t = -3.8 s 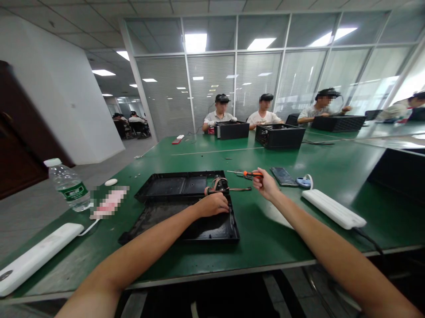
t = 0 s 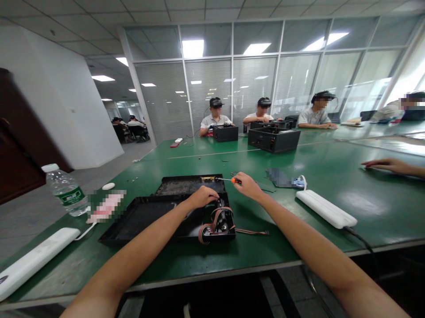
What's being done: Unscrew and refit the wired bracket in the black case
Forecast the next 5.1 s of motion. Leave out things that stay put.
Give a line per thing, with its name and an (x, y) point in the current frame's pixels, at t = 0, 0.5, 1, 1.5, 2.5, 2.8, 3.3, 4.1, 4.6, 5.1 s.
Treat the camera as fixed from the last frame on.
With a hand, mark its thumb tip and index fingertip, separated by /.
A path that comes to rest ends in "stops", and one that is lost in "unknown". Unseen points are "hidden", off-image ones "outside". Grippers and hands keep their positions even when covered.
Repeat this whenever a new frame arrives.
orange-handled screwdriver: (232, 180) (236, 172) (234, 182) (232, 185) (222, 184) (224, 182) (245, 166) (223, 268) (207, 208) (234, 185)
black case panel with coloured wires: (173, 221) (173, 221) (173, 221) (173, 221) (173, 221) (173, 221) (173, 221) (171, 232) (176, 210) (181, 187)
black case panel with gold circuit strip: (191, 186) (191, 186) (191, 186) (191, 186) (191, 186) (191, 186) (191, 186) (188, 187) (182, 192) (179, 216)
left hand: (218, 199)/(220, 199) (218, 200)/(220, 199) (218, 201)/(221, 201) (218, 202)/(220, 202) (217, 202)/(222, 198) (216, 202)/(219, 201) (205, 199)/(205, 199) (194, 199)/(195, 196) (185, 210)/(182, 210) (184, 236)/(185, 226)
right hand: (235, 184)/(234, 184) (238, 180)/(238, 174) (237, 173)/(238, 176) (233, 177)/(235, 179) (218, 175)/(225, 175) (222, 171)/(229, 176) (246, 169)/(244, 170) (218, 258)/(224, 250) (213, 199)/(209, 198) (233, 188)/(228, 183)

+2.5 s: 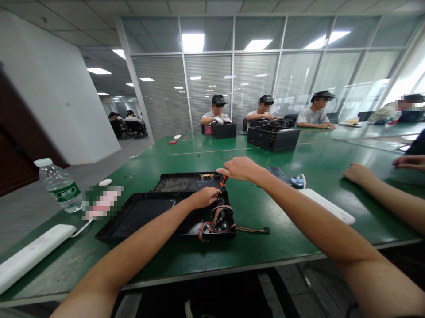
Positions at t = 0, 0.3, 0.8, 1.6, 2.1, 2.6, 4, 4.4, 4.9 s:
orange-handled screwdriver: (224, 182) (225, 180) (246, 164) (225, 267) (208, 206) (235, 183) (233, 183) (237, 177) (245, 177)
black case panel with coloured wires: (171, 217) (171, 217) (171, 217) (171, 231) (176, 207) (181, 185) stops
black case panel with gold circuit strip: (189, 184) (189, 184) (189, 184) (188, 185) (183, 190) (179, 214) (176, 221) stops
left hand: (217, 200)/(222, 196) (217, 200)/(220, 199) (205, 196)/(206, 197) (194, 197)/(195, 194) (185, 208)/(183, 207) (185, 234)/(185, 225) (220, 201)/(222, 203) (221, 200)/(222, 203) (219, 201)/(224, 198)
right hand: (220, 173)/(226, 173) (224, 168)/(231, 174) (248, 166)/(246, 168) (219, 257)/(226, 249) (213, 197)/(210, 196) (234, 186)/(229, 181) (234, 182)/(230, 180) (236, 179)/(236, 179) (251, 166)/(250, 170)

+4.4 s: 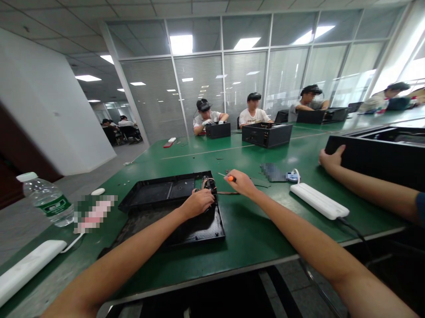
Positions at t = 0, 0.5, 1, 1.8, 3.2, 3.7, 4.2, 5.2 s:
orange-handled screwdriver: (228, 178) (235, 177) (229, 184) (227, 185) (236, 166) (222, 223) (228, 278) (237, 177)
black case panel with coloured wires: (169, 192) (169, 192) (169, 192) (169, 192) (169, 192) (162, 192) (162, 192) (159, 226)
black case panel with gold circuit strip: (169, 228) (169, 228) (169, 228) (169, 228) (169, 228) (165, 228) (163, 243) (177, 187)
left hand: (213, 203)/(214, 205) (212, 204)/(216, 200) (211, 204)/(216, 197) (212, 204)/(216, 197) (215, 214)/(215, 216) (182, 196)/(182, 192) (178, 203)/(184, 198) (177, 248)/(181, 241)
right hand: (227, 180)/(228, 180) (240, 166)/(240, 170) (228, 177)/(230, 181) (226, 177)/(228, 181) (245, 161)/(243, 167) (216, 218)/(215, 215) (221, 261)/(225, 257) (236, 180)/(235, 180)

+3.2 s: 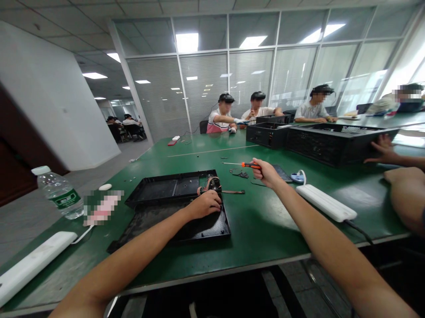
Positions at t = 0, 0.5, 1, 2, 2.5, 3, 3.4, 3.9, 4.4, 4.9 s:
orange-handled screwdriver: (244, 164) (231, 219) (237, 273) (244, 176) (220, 191) (221, 191) (222, 190) (234, 179) (230, 171) (233, 179)
black case panel with coloured wires: (174, 189) (172, 188) (172, 188) (170, 221) stops
black case panel with gold circuit strip: (175, 223) (174, 223) (173, 237) (185, 184) stops
left hand: (222, 211)/(223, 213) (189, 192)/(189, 189) (185, 200)/(191, 195) (187, 242)/(190, 236) (188, 201)/(193, 191) (188, 198)/(189, 199) (210, 194)/(212, 194) (217, 195)/(220, 196) (215, 197)/(217, 196) (214, 198)/(217, 197)
right hand: (254, 160)/(251, 166) (225, 215)/(224, 212) (229, 256)/(233, 252) (242, 178)/(241, 179) (219, 196)/(216, 190) (220, 195)/(217, 189) (218, 194)/(218, 189) (228, 178)/(226, 181) (240, 174)/(238, 173) (243, 167)/(240, 173)

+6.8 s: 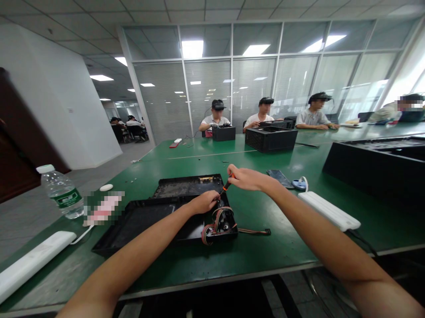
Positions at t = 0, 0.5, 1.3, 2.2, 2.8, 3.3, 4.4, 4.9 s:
orange-handled screwdriver: (226, 185) (247, 163) (226, 252) hidden (227, 203) (231, 191) stops
black case panel with coloured wires: (171, 224) (171, 224) (169, 224) hidden (179, 190) stops
black case panel with gold circuit strip: (188, 187) (188, 187) (189, 187) (180, 199) (176, 229) (177, 222) (173, 227) (173, 227)
left hand: (215, 202)/(219, 201) (210, 198)/(211, 196) (190, 194)/(189, 195) (171, 224)/(170, 226) (170, 251)/(167, 257) (189, 211)/(189, 195) (213, 209)/(213, 212) (210, 208)/(211, 210)
right hand: (226, 179)/(230, 177) (257, 165)/(253, 169) (224, 237)/(226, 232) unknown

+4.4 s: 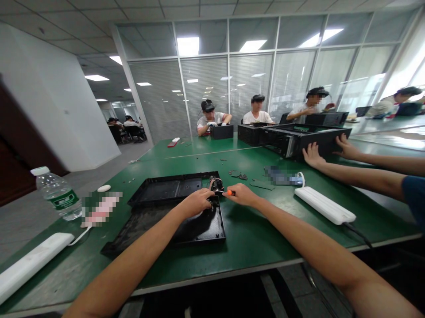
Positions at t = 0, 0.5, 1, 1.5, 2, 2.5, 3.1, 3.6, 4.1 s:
orange-handled screwdriver: (228, 193) (229, 191) (229, 191) (231, 176) (231, 186) (230, 186) (223, 187) (212, 188) (237, 171)
left hand: (209, 207)/(210, 210) (206, 206)/(208, 208) (215, 203)/(215, 205) (215, 205)/(217, 206) (215, 205)/(220, 197) (215, 205)/(220, 198) (213, 205)/(218, 200) stops
right hand: (224, 196)/(231, 198) (225, 195)/(231, 198) (226, 195)/(231, 197) (237, 186)/(235, 181) (237, 174)/(236, 178) (233, 177)/(233, 179) (222, 181)/(228, 181) (208, 182)/(213, 179) (245, 161)/(244, 169)

